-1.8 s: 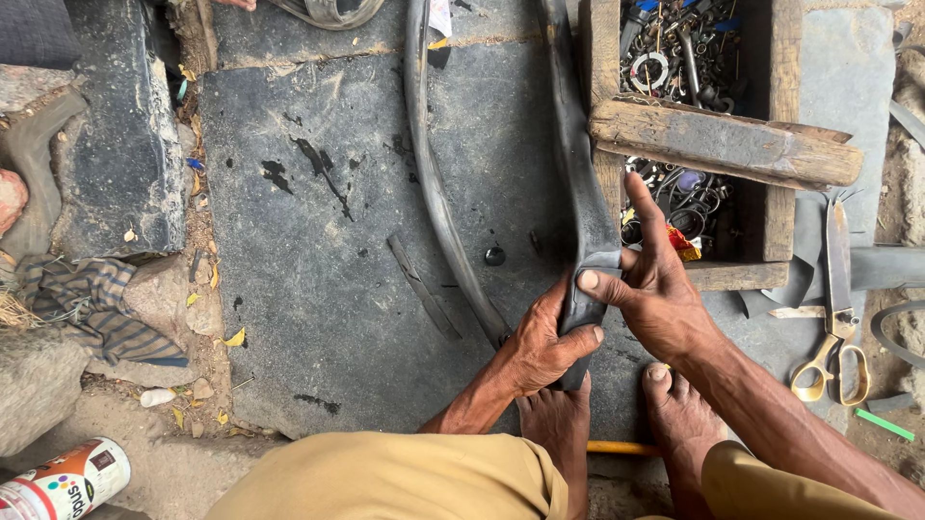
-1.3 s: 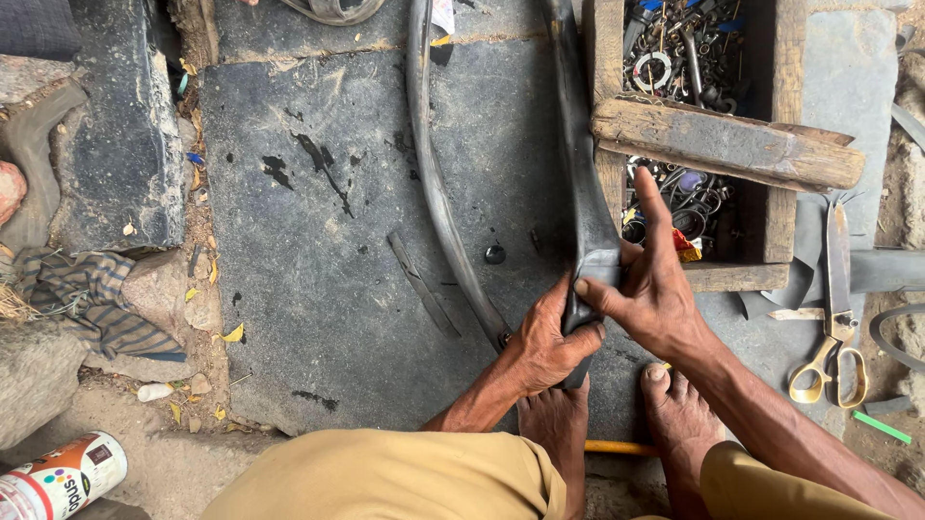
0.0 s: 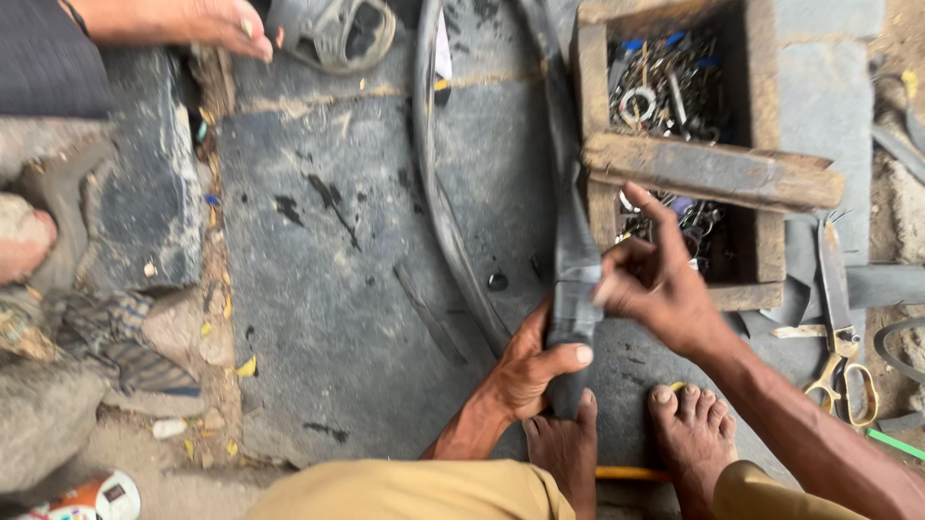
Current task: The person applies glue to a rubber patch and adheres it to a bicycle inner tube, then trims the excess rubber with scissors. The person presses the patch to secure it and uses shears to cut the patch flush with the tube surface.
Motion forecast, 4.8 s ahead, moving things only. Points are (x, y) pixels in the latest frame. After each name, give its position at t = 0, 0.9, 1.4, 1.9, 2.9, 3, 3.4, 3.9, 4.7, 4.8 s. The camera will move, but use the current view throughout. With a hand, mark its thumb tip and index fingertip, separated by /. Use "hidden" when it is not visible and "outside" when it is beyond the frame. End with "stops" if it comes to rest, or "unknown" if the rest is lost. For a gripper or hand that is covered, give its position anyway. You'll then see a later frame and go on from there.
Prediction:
black bicycle inner tube: (574, 238) (568, 201) (553, 202) (538, 201) (605, 171) (613, 148) (618, 133) (603, 130) (586, 127) (586, 128)
large brass-handled scissors: (840, 335) (840, 335) (840, 335) (829, 337) (682, 323) (671, 319) (664, 295) (657, 288) stops
left hand: (580, 359)/(593, 288) (573, 322)/(580, 296) (555, 318)/(559, 262) (543, 299)/(549, 245) (596, 259)/(616, 223) (610, 249)/(628, 210) (635, 253)/(635, 202) (636, 257)/(626, 206) (630, 258)/(613, 219) (628, 258)/(613, 218)
right hand: (595, 297)/(631, 190) (560, 172)/(597, 178) (825, 195)/(814, 185) (666, 436)/(665, 409) (642, 397)/(698, 373) (628, 392)/(687, 353) (614, 367)/(676, 344) (610, 357)/(670, 333) stops

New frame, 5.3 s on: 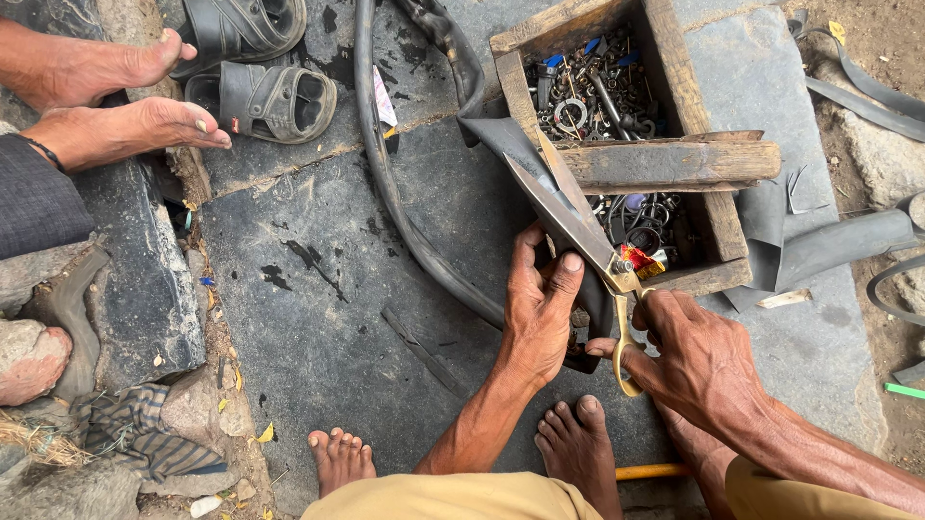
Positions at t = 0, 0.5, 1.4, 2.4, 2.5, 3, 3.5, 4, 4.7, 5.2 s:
black bicycle inner tube: (509, 144) (511, 144) (520, 199) (517, 233) (518, 232) (457, 234) (515, 215) (548, 192) (556, 194) (576, 202)
large brass-handled scissors: (616, 274) (625, 273) (884, 228) (870, 235) (870, 235) (870, 235) (870, 235) (870, 235) (870, 235) (891, 210)
wooden box of small metal parts: (620, 144) (620, 144) (620, 144) (624, 148) (623, 146) (619, 173) stops
short worn wooden plank: (661, 163) (661, 163) (661, 163) (661, 163) (661, 163) (636, 194) (642, 281) (607, 278) (602, 273) (580, 267)
left hand: (575, 258)/(563, 223) (574, 257)/(560, 222) (515, 271)/(542, 261) (522, 286)/(539, 289) (523, 286)/(538, 286) (460, 275)/(472, 275) (508, 312)/(525, 245) (543, 297)/(544, 263) (539, 294)/(544, 268) (557, 291)/(551, 271)
right hand: (605, 350)/(649, 321) (619, 345)/(667, 324) (682, 389)/(681, 367) (711, 243)/(752, 240) (706, 250)/(743, 246) (649, 245)/(671, 155) (612, 230)/(619, 241) (609, 210)/(605, 206) (652, 311)/(649, 244) (882, 210)/(916, 197)

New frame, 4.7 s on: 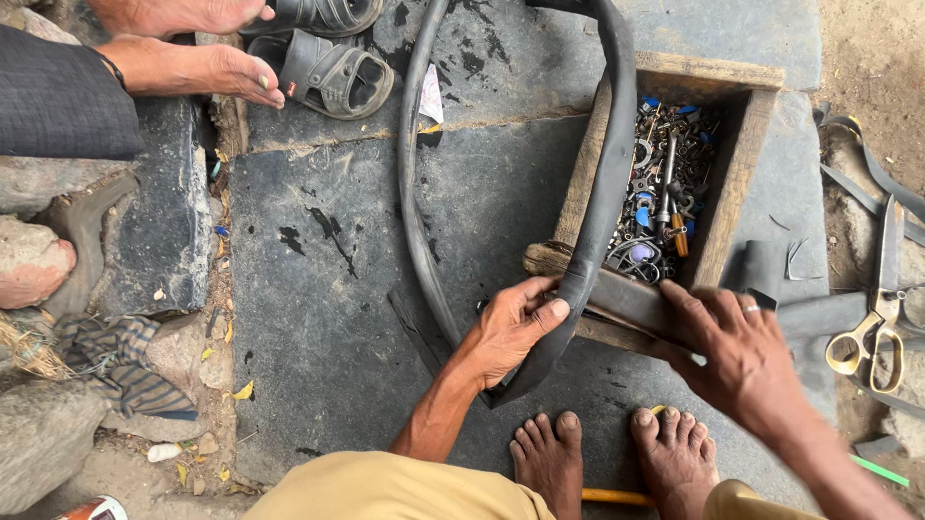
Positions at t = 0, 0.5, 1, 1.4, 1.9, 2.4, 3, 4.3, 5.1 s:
black bicycle inner tube: (601, 217) (618, 228) (619, 224) (625, 224) (626, 235) (620, 229) (644, 242) (629, 212) (624, 209)
large brass-handled scissors: (886, 303) (901, 296) (896, 336) (853, 320) (797, 298) (738, 276) outside (711, 283) (697, 269)
short worn wooden plank: (629, 300) (607, 287) stops
long grey rubber strip: (885, 176) (885, 176) (875, 209) (869, 232) (852, 188) (815, 220) (814, 205) stops
left hand: (568, 309)/(572, 285) (585, 309)/(577, 289) (580, 307)/(573, 272) (593, 304)/(600, 273) (604, 306)/(612, 278) (599, 305)/(607, 271) (620, 301)/(628, 262) (611, 300)/(610, 253) (604, 301)/(605, 249)
right hand: (666, 347)/(675, 283) (887, 295)/(920, 289) (644, 422)/(656, 399) (643, 440)/(646, 414) (744, 352)/(766, 289) (793, 334)/(804, 263) (693, 446)/(690, 414) (715, 310)/(730, 309) (724, 317)/(745, 309)

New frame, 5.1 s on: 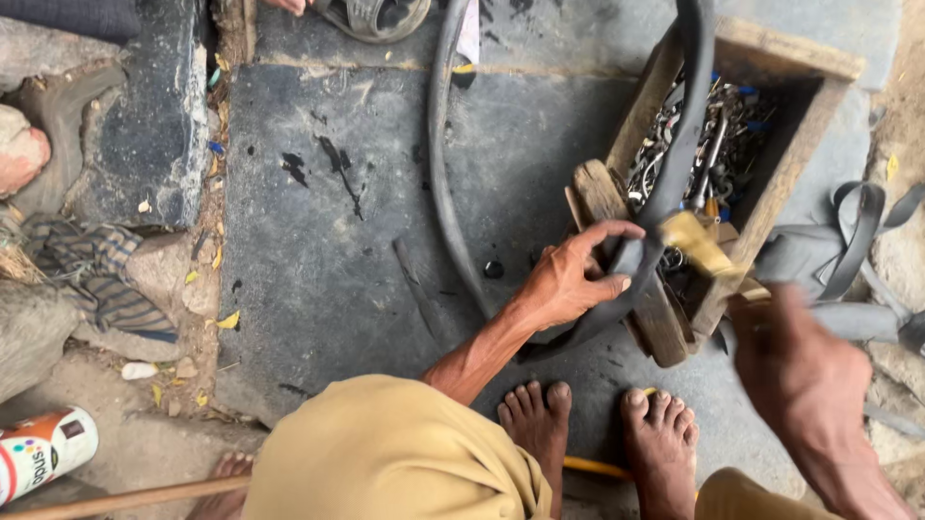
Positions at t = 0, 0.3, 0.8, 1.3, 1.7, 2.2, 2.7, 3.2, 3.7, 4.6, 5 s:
black bicycle inner tube: (666, 195) (675, 184) (489, 133) (665, 207) (660, 210) (665, 209) (664, 208) (666, 215) (666, 210) stops
large brass-handled scissors: (730, 272) (708, 269) (744, 272) (790, 277) (702, 288) (771, 299) (694, 297) (762, 310) (712, 296) (704, 287) (721, 278)
left hand: (623, 287)/(635, 234) (639, 287)/(645, 229) (624, 281)/(627, 228) (620, 289)/(638, 256) (622, 285)/(632, 241) (616, 290)/(633, 249) (621, 287)/(633, 246) (622, 287)/(636, 247) (634, 293)/(644, 234) (629, 283)/(628, 239) (636, 282)/(635, 232)
right hand: (735, 323)/(757, 318) (670, 302)/(683, 282) (559, 259)/(570, 238) (786, 309)/(811, 311) (716, 324)/(738, 331) (739, 310)/(750, 292) (712, 322)/(737, 316) (743, 327)/(761, 322) (724, 323)/(744, 308) (724, 310)/(744, 317) (732, 315)/(758, 328)

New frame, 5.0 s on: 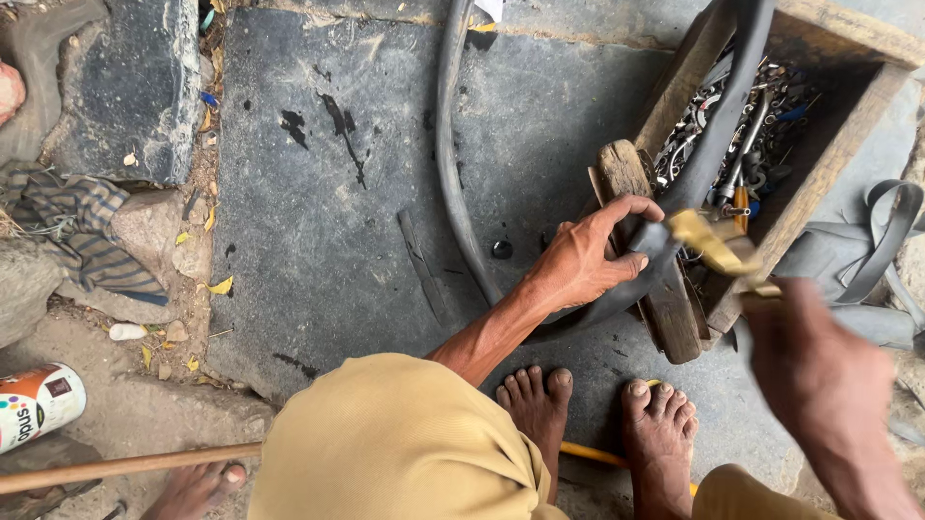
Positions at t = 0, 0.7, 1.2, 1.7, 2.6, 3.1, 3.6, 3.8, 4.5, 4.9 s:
black bicycle inner tube: (691, 188) (689, 184) (696, 188) (711, 208) (714, 192) (700, 226) (725, 213) (706, 201) (713, 194) (727, 184)
large brass-handled scissors: (737, 267) (739, 274) (698, 270) (750, 281) (705, 284) (731, 290) (762, 297) (896, 270) (718, 279) (758, 264)
left hand: (652, 265)/(656, 213) (652, 254)/(668, 216) (639, 269)/(652, 223) (641, 305)/(655, 261) (649, 281)/(658, 236) (642, 295)/(656, 272) (657, 297)/(677, 261) (652, 285)/(667, 247) (650, 281)/(667, 240) (656, 278)/(675, 235)
right hand: (745, 307)/(770, 321) (749, 299)/(765, 292) (721, 314)/(738, 305) (714, 281)/(728, 276) (711, 305)/(730, 303) (748, 261)/(768, 249) (792, 287)/(811, 268) (873, 330)/(894, 313) (744, 326)/(773, 334) (766, 311)/(775, 301)

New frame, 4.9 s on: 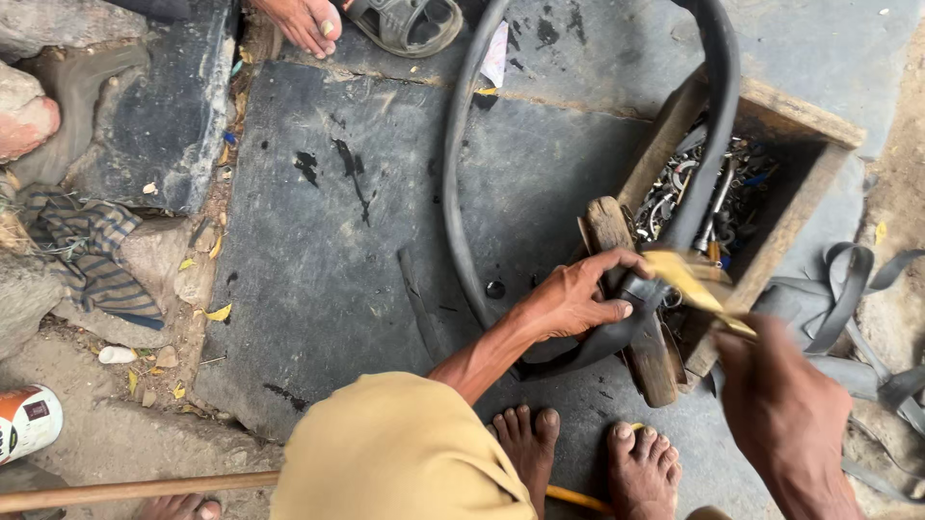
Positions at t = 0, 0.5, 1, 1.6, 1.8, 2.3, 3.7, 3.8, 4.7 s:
black bicycle inner tube: (681, 231) (663, 241) (668, 233) (673, 237) (658, 235) (653, 236) (648, 251) (648, 245) (664, 285)
large brass-handled scissors: (711, 300) (682, 325) (709, 306) (701, 325) (685, 325) hidden (772, 303) (776, 301) (728, 221)
left hand: (625, 315)/(640, 276) (622, 311)/(636, 273) (620, 310)/(635, 270) (630, 310)/(647, 268) (607, 316)/(625, 268) (619, 301)/(631, 264) (601, 324)/(587, 261) (599, 302)/(608, 285) (618, 339)/(626, 350)
right hand: (720, 341)/(729, 334) (696, 354)/(717, 346) (722, 345)/(741, 337) (711, 360)/(740, 355) (702, 360)/(724, 357) (727, 349)/(740, 342) (735, 332)/(753, 317) (732, 323)/(731, 319) (714, 260)/(727, 241)

